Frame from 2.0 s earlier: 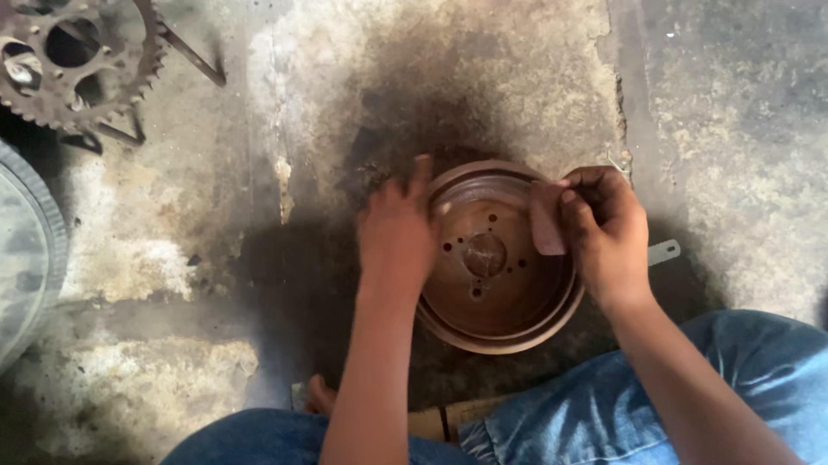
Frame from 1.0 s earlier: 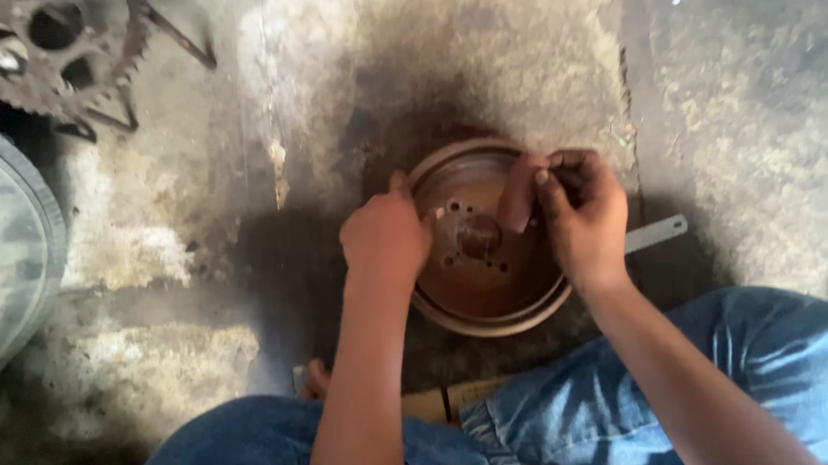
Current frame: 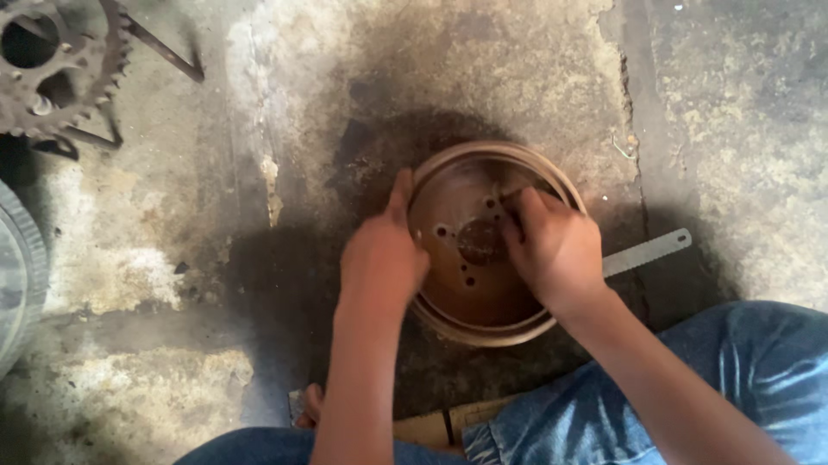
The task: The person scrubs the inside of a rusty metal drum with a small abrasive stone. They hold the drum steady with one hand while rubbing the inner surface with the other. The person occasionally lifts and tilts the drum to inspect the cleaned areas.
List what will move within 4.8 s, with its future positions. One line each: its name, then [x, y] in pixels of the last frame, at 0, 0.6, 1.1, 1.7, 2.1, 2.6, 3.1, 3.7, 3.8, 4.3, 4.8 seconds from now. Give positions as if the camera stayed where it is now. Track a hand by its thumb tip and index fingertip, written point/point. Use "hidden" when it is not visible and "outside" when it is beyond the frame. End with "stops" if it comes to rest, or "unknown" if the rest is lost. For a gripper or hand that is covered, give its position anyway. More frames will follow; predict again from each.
small reddish-brown abrasive piece: [511, 209] [467, 200] [449, 236] [470, 199] [449, 238] [488, 203] [452, 234] [476, 194] [440, 236] [449, 210] [442, 213]
right hand: [506, 219]/[518, 209] [483, 254]/[484, 235] [473, 290]/[467, 271] [511, 260]/[496, 229] [489, 292]/[487, 274] [513, 256]/[511, 239] [470, 288]/[468, 273] [496, 255]/[494, 235] [462, 287]/[455, 273] [490, 262]/[461, 219] [456, 262]/[440, 220]

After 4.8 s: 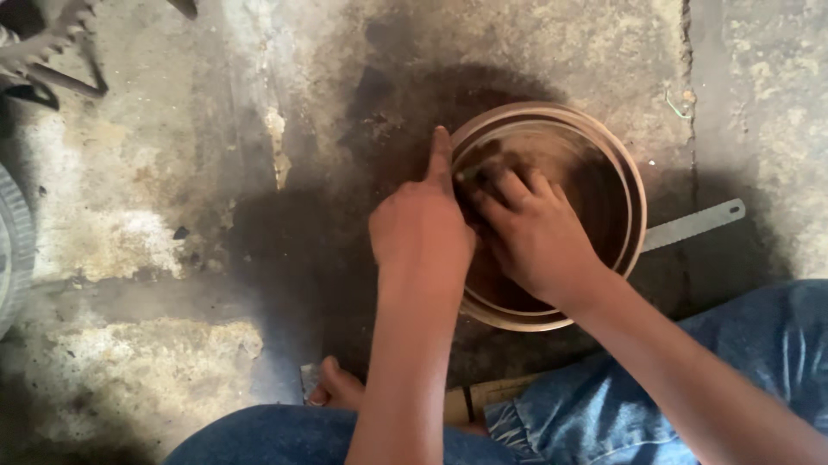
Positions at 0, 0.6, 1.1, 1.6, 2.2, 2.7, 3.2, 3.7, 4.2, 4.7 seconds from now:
rusty metal brake drum: [537, 216] [536, 218] [540, 212] [534, 218] [533, 224] [536, 218] [539, 220] [534, 235] [537, 227] [540, 228]
small reddish-brown abrasive piece: [471, 180] [484, 181] [486, 170] [483, 183] [475, 199] [501, 182] [490, 194] [507, 195] [491, 185] [502, 169]
left hand: [451, 222]/[434, 122] [449, 226]/[432, 127] [445, 218]/[434, 129] [446, 222]/[430, 126] [443, 220]/[429, 128] [446, 216]/[432, 130] [456, 221]/[436, 128] [455, 195]/[439, 138] [466, 182]/[446, 127] [453, 184]/[435, 126]
right hand: [485, 234]/[468, 188] [513, 230]/[496, 188] [513, 222]/[505, 202] [515, 233]/[484, 195] [504, 247]/[478, 215] [506, 215]/[507, 179] [516, 229]/[510, 204] [525, 222]/[514, 198] [506, 211]/[493, 194] [515, 216]/[503, 185]

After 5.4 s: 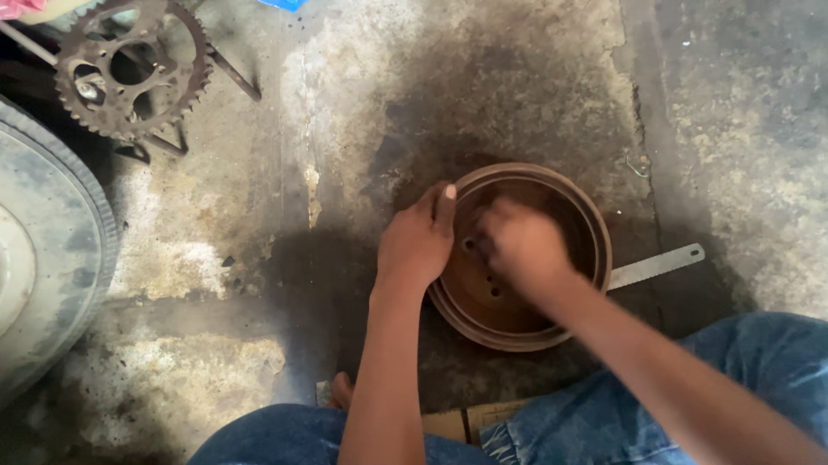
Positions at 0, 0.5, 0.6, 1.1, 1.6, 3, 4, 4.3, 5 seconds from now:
small reddish-brown abrasive piece: [484, 230] [468, 240] [468, 243] [474, 231] [479, 276] [473, 263] [502, 221] [508, 214] [494, 236]
right hand: [499, 252]/[491, 231] [476, 267]/[471, 249] [470, 264]/[472, 245] [474, 243]/[476, 228] [480, 296]/[474, 276] [475, 282]/[477, 254] [500, 229]/[510, 222] [504, 226]/[517, 215] [490, 247]/[488, 230]

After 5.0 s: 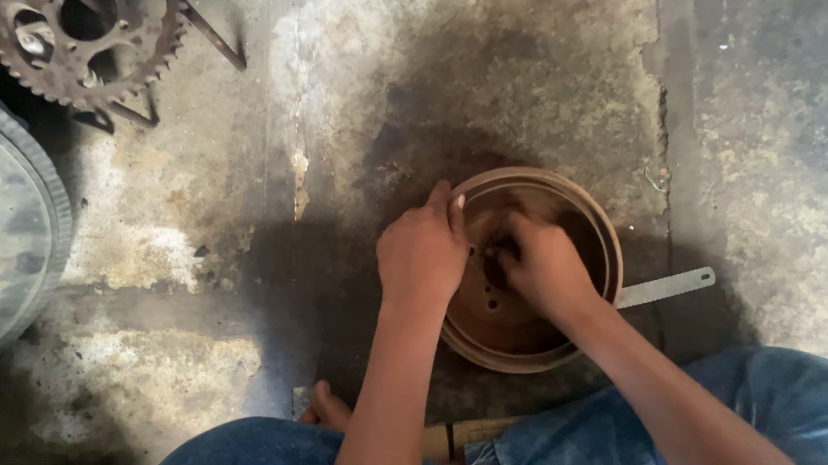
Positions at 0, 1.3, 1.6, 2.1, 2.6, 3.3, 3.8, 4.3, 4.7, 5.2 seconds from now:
small reddish-brown abrasive piece: [503, 240] [504, 255] [503, 257] [502, 256] [502, 252] [514, 231] [488, 270] [494, 232] [488, 257] [484, 249]
left hand: [458, 199]/[442, 186] [462, 196]/[444, 182] [464, 194]/[446, 180] [463, 196]/[446, 182] [462, 198]/[448, 186] [463, 197]/[448, 183] [467, 193]/[450, 178] [464, 200]/[447, 188] [464, 182]/[450, 172] [464, 194]/[452, 182]
right hand: [499, 252]/[497, 232] [503, 263]/[503, 236] [499, 270]/[503, 253] [503, 270]/[506, 251] [501, 261]/[506, 247] [514, 240]/[518, 224] [494, 288]/[490, 265] [501, 253]/[502, 238] [494, 273]/[491, 258] [483, 264]/[483, 244]

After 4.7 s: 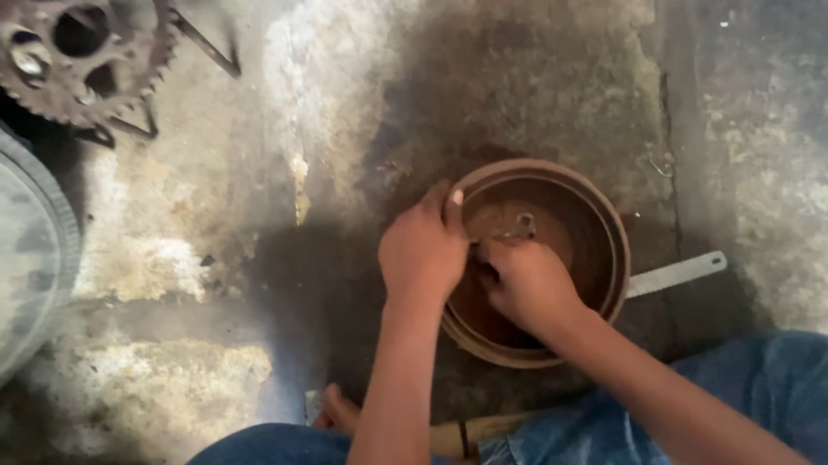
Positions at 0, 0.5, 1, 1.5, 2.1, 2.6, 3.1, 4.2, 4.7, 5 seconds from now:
small reddish-brown abrasive piece: [483, 260] [478, 252] [480, 256] [484, 261] [479, 250] [491, 237] [502, 242] [483, 237] [494, 247] [504, 257]
left hand: [454, 188]/[440, 178] [455, 199]/[444, 188] [455, 196]/[440, 186] [456, 199]/[450, 186] [455, 194]/[446, 181] [455, 201]/[442, 184] [457, 200]/[444, 180] [461, 205]/[448, 193] [461, 204]/[446, 192] [459, 201]/[445, 187]
right hand: [489, 275]/[486, 260] [478, 267]/[477, 248] [484, 269]/[480, 253] [485, 277]/[486, 261] [482, 265]/[483, 248] [486, 249]/[485, 234] [494, 256]/[495, 240] [484, 249]/[489, 236] [497, 264]/[498, 240] [500, 271]/[508, 253]

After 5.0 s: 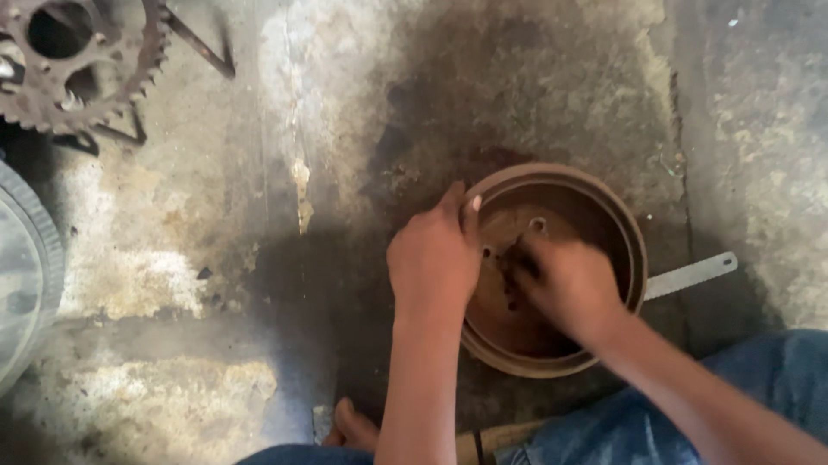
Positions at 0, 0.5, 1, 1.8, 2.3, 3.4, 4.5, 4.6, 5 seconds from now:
rusty metal brake drum: [545, 270] [541, 273] [544, 287] [544, 275] [545, 278] [543, 267] [548, 272] [546, 270] [537, 267]
small reddish-brown abrasive piece: [517, 256] [500, 241] [512, 300] [510, 251] [512, 279] [494, 218] [516, 288] [503, 246] [487, 216]
right hand: [514, 270]/[521, 252] [506, 253]/[503, 238] [526, 314]/[505, 288] [510, 264]/[518, 254] [508, 291]/[513, 282] [500, 247]/[518, 229] [522, 289]/[517, 271] [519, 271]/[515, 255] [509, 257]/[516, 236]

